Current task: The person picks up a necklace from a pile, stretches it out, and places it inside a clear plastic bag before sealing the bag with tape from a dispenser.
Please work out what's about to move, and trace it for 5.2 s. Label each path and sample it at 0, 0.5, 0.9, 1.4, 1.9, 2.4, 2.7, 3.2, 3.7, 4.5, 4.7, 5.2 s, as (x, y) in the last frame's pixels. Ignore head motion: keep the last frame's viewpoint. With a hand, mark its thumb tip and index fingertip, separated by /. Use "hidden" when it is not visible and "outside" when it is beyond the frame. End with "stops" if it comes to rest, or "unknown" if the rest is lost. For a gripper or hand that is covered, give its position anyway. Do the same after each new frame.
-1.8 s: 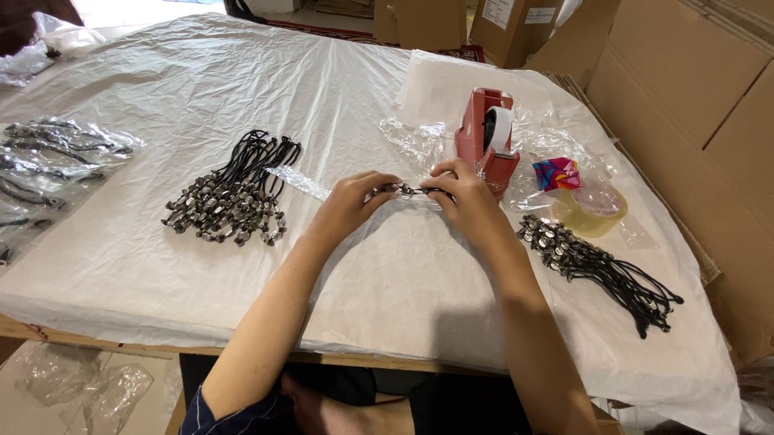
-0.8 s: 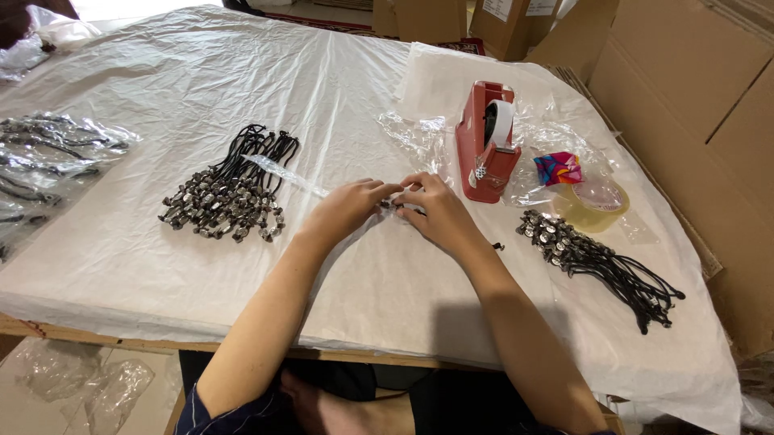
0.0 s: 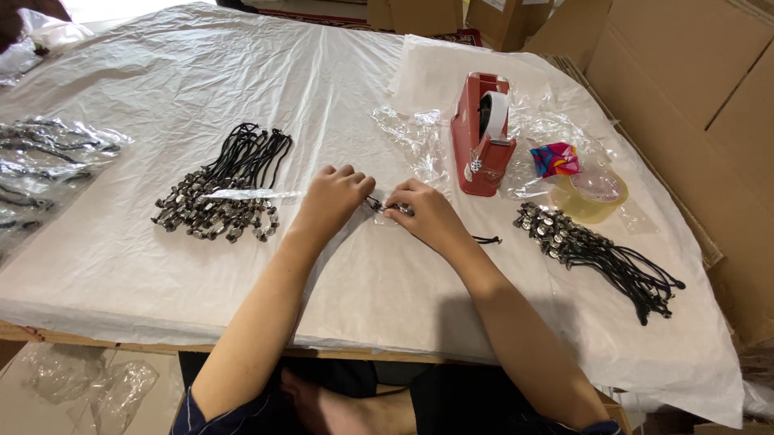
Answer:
black cord necklace with silver beads: (397, 208) (397, 206) (402, 197) (404, 193) (403, 188) (412, 133) (401, 109) (409, 112) (403, 137) (401, 158) (402, 152) (394, 138)
narrow clear plastic bag: (281, 195) (279, 184) (297, 165) (287, 185) (278, 188) (299, 183) (352, 159) (357, 164) (354, 172) (360, 178) (359, 178) (352, 167)
left hand: (362, 200)/(366, 189) (355, 188)/(355, 185) (363, 205)/(369, 170) (378, 192)/(379, 189) (373, 187)/(376, 183) (399, 162)/(402, 139) (374, 136)/(359, 113) (390, 154)/(401, 118) (389, 170)/(390, 139) (391, 170)/(400, 148) (391, 169)/(397, 143) (385, 162)/(379, 113)
right hand: (389, 216)/(386, 209) (394, 212)/(392, 207) (404, 204)/(402, 197) (395, 199)/(391, 186) (419, 197)/(411, 183) (418, 122)/(416, 104) (413, 78)/(410, 75) (420, 83)/(418, 77) (413, 102)/(415, 110) (403, 141)/(390, 122) (398, 139)/(391, 123) (375, 97)/(379, 95)

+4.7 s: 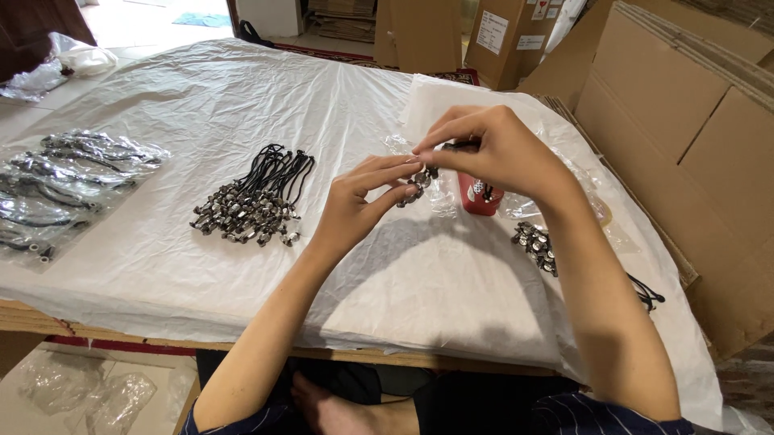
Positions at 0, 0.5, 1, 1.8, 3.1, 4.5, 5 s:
black cord necklace with silver beads: (426, 174) (419, 163) (421, 139) (417, 165) (398, 138) (397, 168) (396, 174)
narrow clear plastic bag: (389, 193) (385, 184) (372, 183) (372, 198) (363, 192) (363, 209) (366, 212)
left hand: (415, 187)/(422, 166) (411, 182)/(409, 142) (400, 176)/(405, 138) (411, 157)/(410, 145) (391, 111)/(388, 106) (405, 124)/(403, 117) (406, 129)/(405, 123)
right hand: (423, 163)/(417, 151) (406, 130)/(410, 128) (442, 123)/(438, 118) (431, 152)/(429, 148) (473, 87)/(478, 76) (463, 102)/(464, 97) (447, 117)/(442, 98)

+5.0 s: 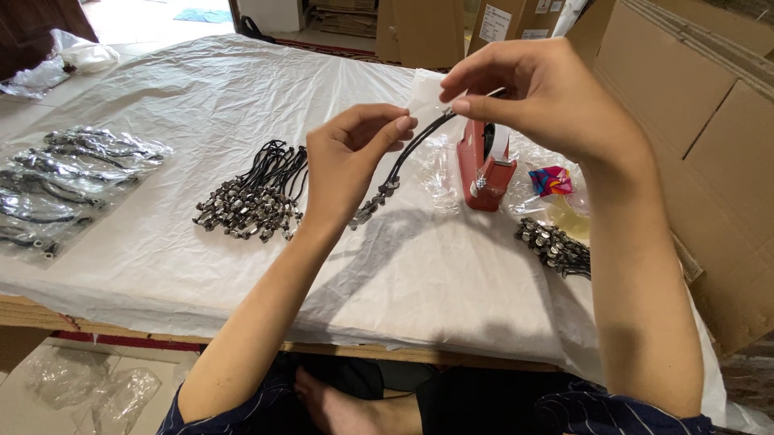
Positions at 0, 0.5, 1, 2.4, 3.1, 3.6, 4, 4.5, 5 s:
black cord necklace with silver beads: (398, 167) (398, 167) (392, 168) (392, 167) (424, 150) (425, 143) (430, 132) (425, 171) (416, 209)
narrow clear plastic bag: (368, 205) (368, 208) (371, 206) (377, 204) (406, 195) (411, 182) (419, 159) (422, 163) (425, 177)
left hand: (409, 121)/(407, 115) (408, 123)/(407, 119) (413, 126)/(410, 117) (415, 121)/(407, 106) (419, 160)/(418, 146) (411, 141)/(411, 133) (419, 123)/(413, 96) (367, 112)/(373, 110) (419, 240)/(419, 183)
right hand: (450, 108)/(444, 90) (461, 119)/(455, 101) (446, 116)/(443, 104) (433, 110)/(434, 84) (442, 95)/(455, 72) (436, 95)/(451, 38) (450, 41)/(489, 10) (445, 71)/(480, 16) (435, 93)/(454, 41)

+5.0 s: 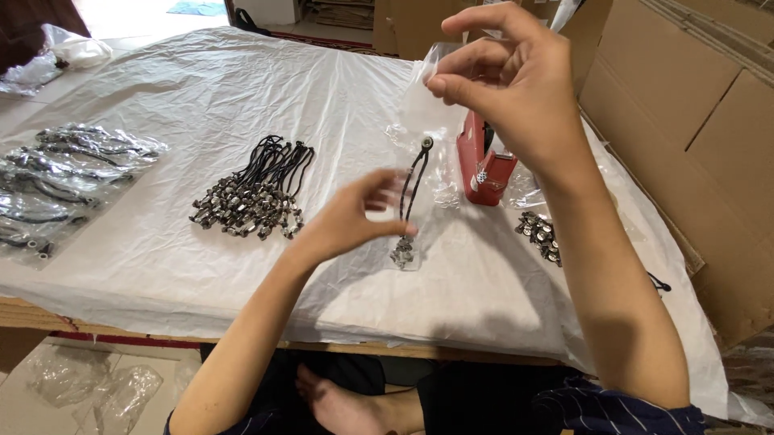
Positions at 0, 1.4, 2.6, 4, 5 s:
black cord necklace with silver beads: (410, 202) (423, 216) (423, 236) (411, 238) (400, 236)
narrow clear plastic bag: (418, 169) (434, 234) (433, 247) (411, 241) (401, 239)
left hand: (415, 234)/(414, 176) (373, 171)/(370, 162) (397, 219)/(395, 189) (402, 301)/(399, 281) (400, 311)/(396, 281)
right hand: (428, 84)/(447, 30) (481, 328)/(476, 333) (471, 341)/(472, 340) (413, 305)/(414, 294) (408, 309)/(405, 291)

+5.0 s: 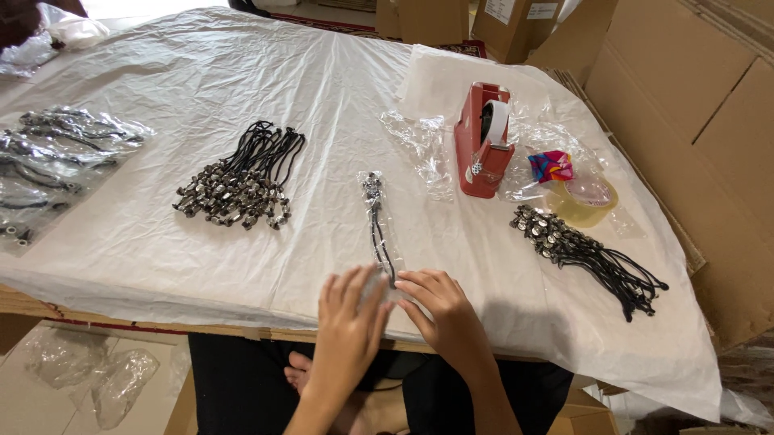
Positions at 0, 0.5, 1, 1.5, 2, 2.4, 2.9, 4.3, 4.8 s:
black cord necklace with silver beads: (379, 230) (357, 213) stops
narrow clear plastic bag: (380, 233) (361, 218) stops
left hand: (391, 305)/(387, 274) (391, 311)/(383, 284) (398, 319)/(382, 278) (382, 288)/(367, 254) stops
right hand: (399, 302)/(396, 284) (400, 301)/(393, 283) (399, 301)/(394, 282) (395, 312)/(390, 277) (414, 297)/(406, 271) (506, 129)/(508, 150) (502, 130)/(502, 139) (529, 135)/(493, 159) (511, 141)/(495, 151)

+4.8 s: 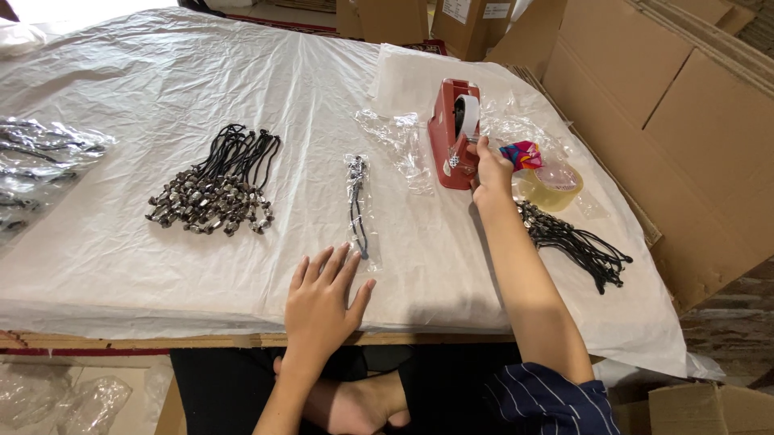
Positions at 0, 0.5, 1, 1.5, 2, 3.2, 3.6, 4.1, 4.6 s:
small piece of clear tape: hidden hidden hidden hidden hidden (472, 144) (472, 144) (460, 160) (394, 163)
right hand: (482, 134)/(468, 144) (475, 140)/(468, 148) (473, 142)/(465, 150) (481, 134)/(470, 143) (481, 139)/(467, 153) (475, 143)/(465, 157) (474, 144)/(465, 158) (461, 157)/(453, 163) (392, 165)/(389, 162)

